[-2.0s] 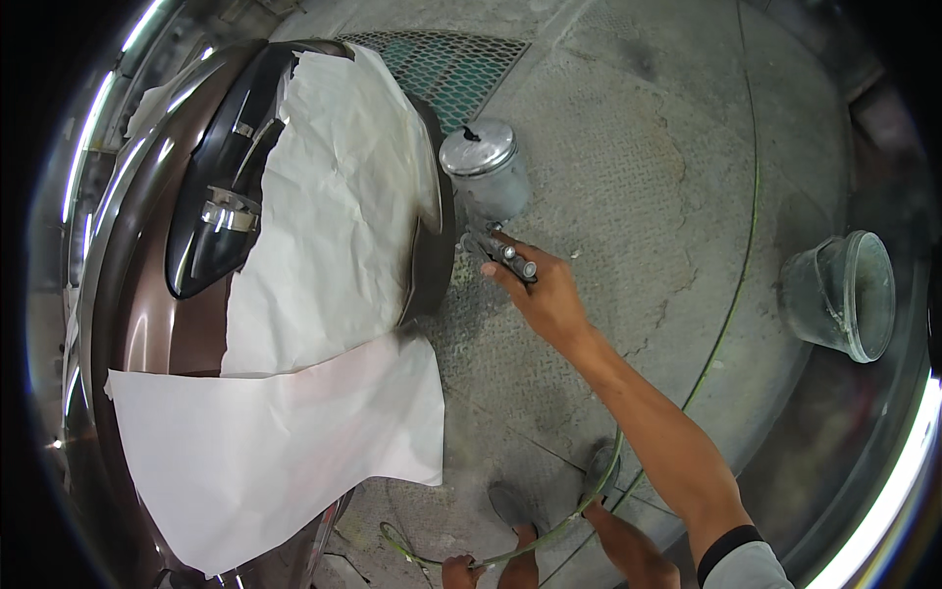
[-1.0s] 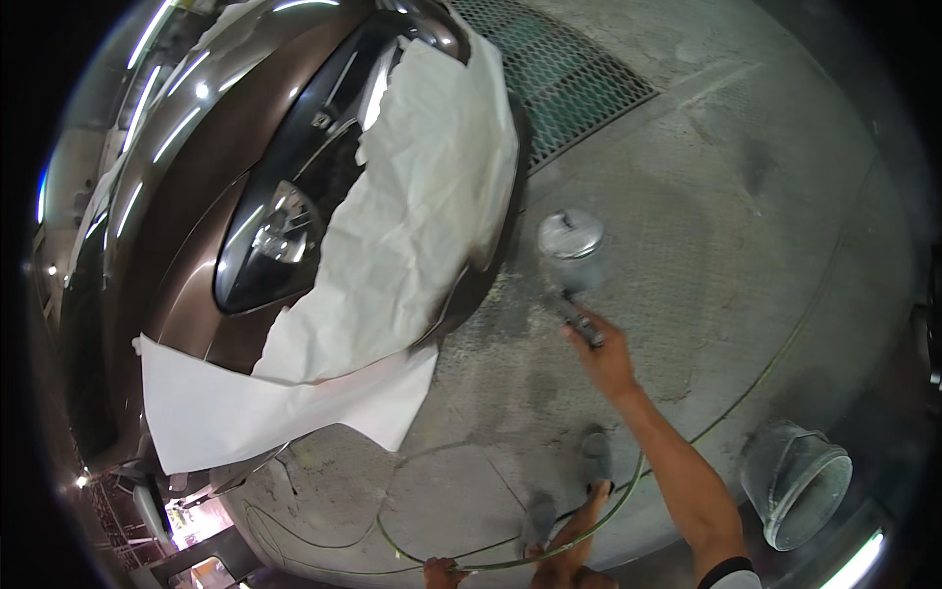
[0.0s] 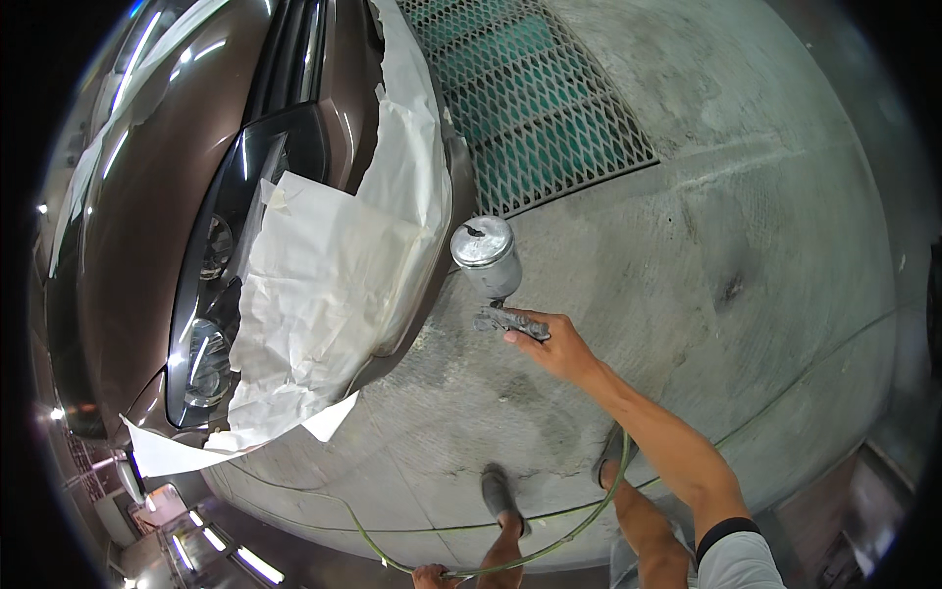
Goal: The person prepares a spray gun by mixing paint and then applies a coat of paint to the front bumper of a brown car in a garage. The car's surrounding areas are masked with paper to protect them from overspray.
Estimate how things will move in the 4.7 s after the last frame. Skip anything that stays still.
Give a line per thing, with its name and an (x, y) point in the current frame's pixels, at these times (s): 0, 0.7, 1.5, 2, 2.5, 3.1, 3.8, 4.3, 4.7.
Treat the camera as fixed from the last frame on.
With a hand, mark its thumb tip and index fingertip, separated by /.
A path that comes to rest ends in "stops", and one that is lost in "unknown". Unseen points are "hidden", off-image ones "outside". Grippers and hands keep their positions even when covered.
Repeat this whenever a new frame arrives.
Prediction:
silver spray gun with paint cup: (493, 284) (512, 120) (517, 53) (519, 65) (537, 58) (546, 61) (558, 63) stops
green air hose: (464, 573) (594, 499) (646, 363) (636, 334) (621, 306) stops
left hand: (452, 574)/(446, 570) (598, 507)/(580, 509) (651, 375)/(634, 379) (638, 348)/(622, 352) (615, 336)/(589, 343) (598, 119)/(591, 118) (591, 80)/(579, 77) (632, 120)/(629, 112) (634, 123)/(631, 114)
right hand: (507, 328)/(508, 306) (532, 154)/(535, 147) (544, 79)/(540, 76) (553, 84)/(551, 93) (561, 77)/(562, 89) (575, 91)/(570, 92) (594, 98)/(592, 100) (588, 87)/(590, 91) (587, 90)/(590, 95)

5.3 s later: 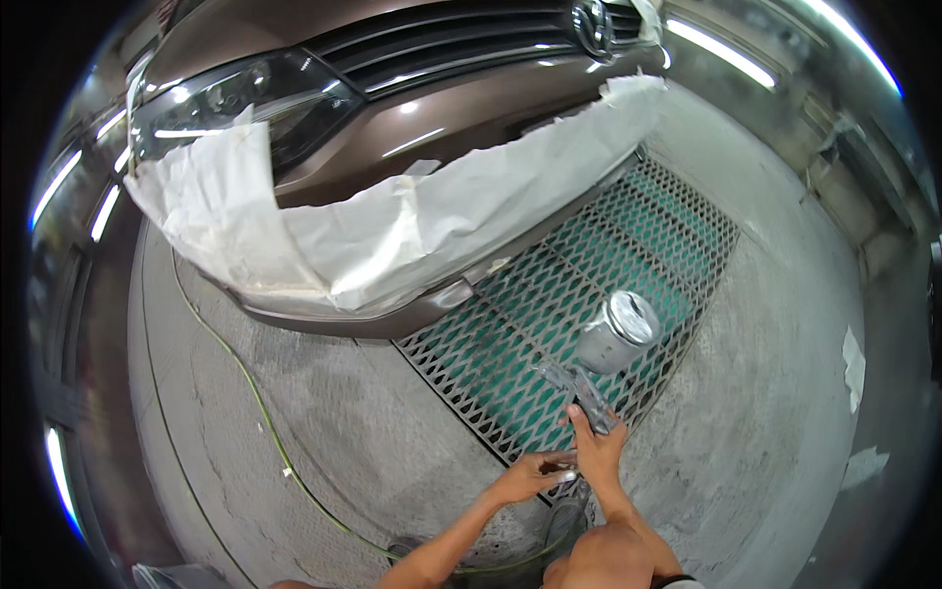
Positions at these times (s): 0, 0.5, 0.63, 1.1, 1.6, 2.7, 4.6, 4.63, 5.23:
silver spray gun with paint cup: (595, 359) (592, 344) (581, 350) (591, 312) (597, 291) (533, 264) (592, 293) (587, 298) (539, 415)
green air hose: (343, 526) (343, 526) (343, 526) (343, 526) (343, 526) (343, 526) (356, 542) (348, 544) (305, 558)
left hand: (564, 475)/(570, 462) (339, 521)/(336, 502) (338, 530)/(336, 509) outside/(373, 576) (361, 585)/(360, 546) (400, 588)/(409, 539) (338, 538)/(340, 535) (330, 540)/(331, 536) (504, 506)/(514, 491)
right hand: (570, 407)/(568, 406) (567, 383)/(566, 375) (560, 391)/(559, 383) (576, 354)/(568, 360) (585, 329)/(577, 342) (523, 301)/(523, 316) (573, 335)/(570, 343) (565, 340)/(561, 348) (507, 443)/(506, 449)

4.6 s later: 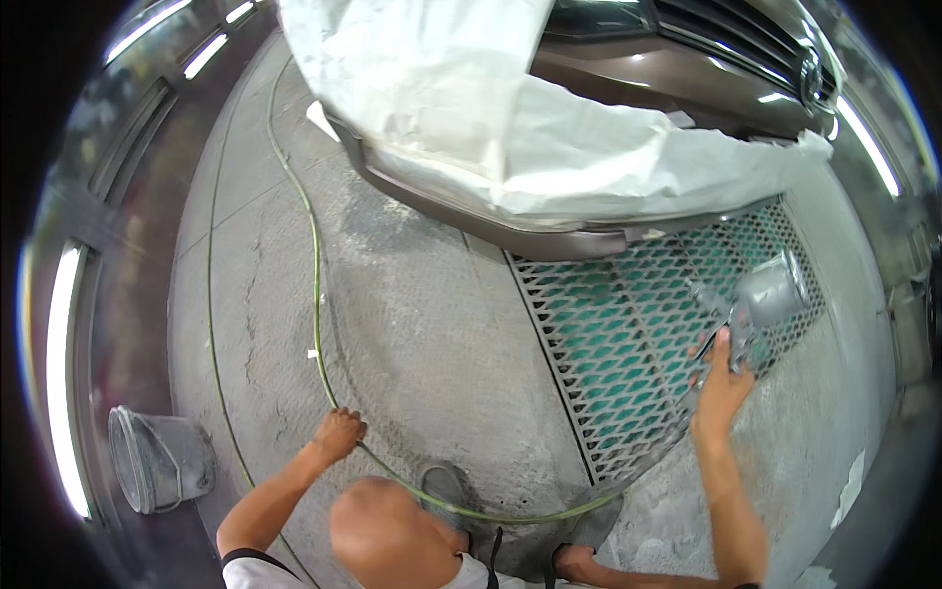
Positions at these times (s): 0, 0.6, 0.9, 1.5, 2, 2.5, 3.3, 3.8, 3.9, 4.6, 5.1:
silver spray gun with paint cup: (751, 306) (656, 392) (650, 393) (576, 325) (646, 355) (704, 364) (685, 372) (439, 252) (455, 263) (447, 239) (430, 218)
green air hose: (365, 448) (328, 455) (324, 464) (340, 466) (323, 447) (354, 498) (298, 462) (303, 513) (305, 517) (299, 512) (300, 510)
left hand: (353, 439)/(355, 436) (575, 467)/(586, 456) (571, 469)/(583, 456) (425, 530)/(426, 518) (412, 531)/(411, 518) (359, 504)/(355, 490) (346, 510)/(342, 499) (298, 517)/(292, 506) stops
right hand: (721, 333)/(707, 339) (625, 407)/(614, 413) (618, 408)/(605, 415) (545, 368)/(545, 368) (605, 381)/(603, 382) (665, 382)/(662, 382) (647, 391)/(640, 390) (401, 299)/(429, 277) (417, 308)/(446, 288) (401, 282)/(431, 261) (385, 266)/(417, 246)

